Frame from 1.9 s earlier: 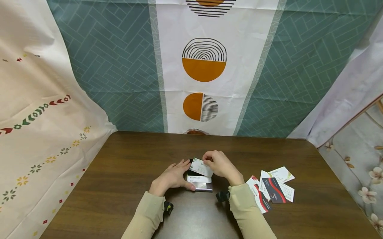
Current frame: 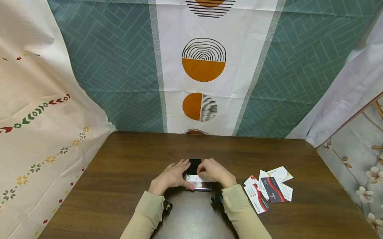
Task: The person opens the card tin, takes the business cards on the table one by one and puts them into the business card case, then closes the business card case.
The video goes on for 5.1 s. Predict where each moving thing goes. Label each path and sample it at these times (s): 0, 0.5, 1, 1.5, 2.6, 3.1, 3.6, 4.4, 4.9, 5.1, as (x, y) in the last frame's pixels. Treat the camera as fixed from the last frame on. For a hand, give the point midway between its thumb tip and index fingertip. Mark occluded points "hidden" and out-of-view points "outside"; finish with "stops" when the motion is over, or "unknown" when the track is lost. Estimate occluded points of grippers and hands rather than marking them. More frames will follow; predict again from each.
dark gray business card with red stripe: (273, 189) (273, 189) (273, 189) hidden (273, 189) (272, 189) (269, 184) (264, 176) (253, 168) (248, 165)
right hand: (197, 176) (199, 173) (208, 165) (228, 162) (273, 187) (273, 190) unknown

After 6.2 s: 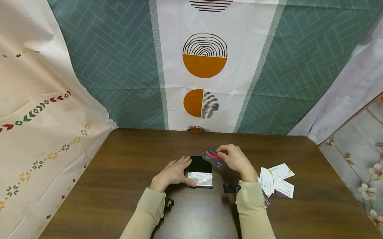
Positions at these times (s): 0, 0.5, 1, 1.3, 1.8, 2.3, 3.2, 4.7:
dark gray business card with red stripe: (214, 158) (203, 162) (200, 167) (200, 171) (200, 175) (200, 179) stops
right hand: (215, 155) (204, 158) (198, 163) (197, 165) (198, 171) (198, 173) (205, 169) unknown

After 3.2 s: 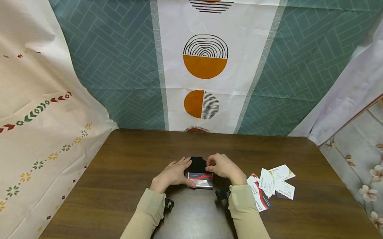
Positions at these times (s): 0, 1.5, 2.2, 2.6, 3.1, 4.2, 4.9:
white business card with yellow curve: (267, 182) (267, 182) (268, 181) (268, 181) (264, 179) (240, 165) (209, 163)

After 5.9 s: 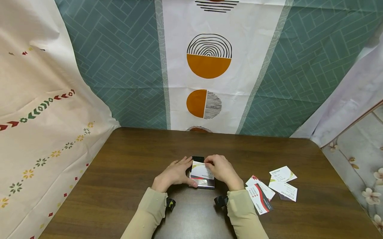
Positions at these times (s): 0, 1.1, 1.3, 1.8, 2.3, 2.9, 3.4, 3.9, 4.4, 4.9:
white business card with yellow curve: (202, 170) (202, 178) stops
white business card with red and black wave: (259, 199) (259, 199) (259, 199) (259, 199) (259, 199) (259, 199) (258, 198) (256, 198) (248, 194) (236, 183)
right hand: (203, 165) (201, 175) (201, 175) (201, 173) (210, 172) (247, 191) (254, 195) (256, 195) (250, 189) (236, 178)

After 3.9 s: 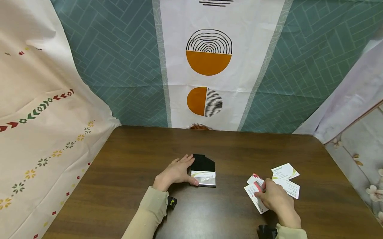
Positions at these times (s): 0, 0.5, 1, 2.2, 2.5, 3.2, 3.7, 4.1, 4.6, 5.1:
white business card with red and black wave: (257, 197) (249, 193) (237, 181) (205, 164) (204, 166) (204, 171) (203, 174) (203, 176) stops
right hand: (258, 193) (251, 187) (237, 176) (205, 157) (204, 159) (202, 165) (201, 168) (202, 172) (201, 173) (204, 171)

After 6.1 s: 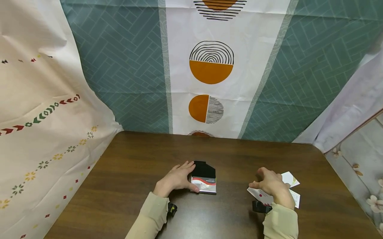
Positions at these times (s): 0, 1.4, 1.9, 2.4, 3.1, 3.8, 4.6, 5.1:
white business card with red flowers: (262, 195) (257, 195) (245, 190) (232, 180) (208, 174) (203, 177) (204, 182) (204, 183)
right hand: (252, 180) (257, 189) (245, 185) (232, 176) (207, 169) (199, 171) (200, 177) (201, 179)

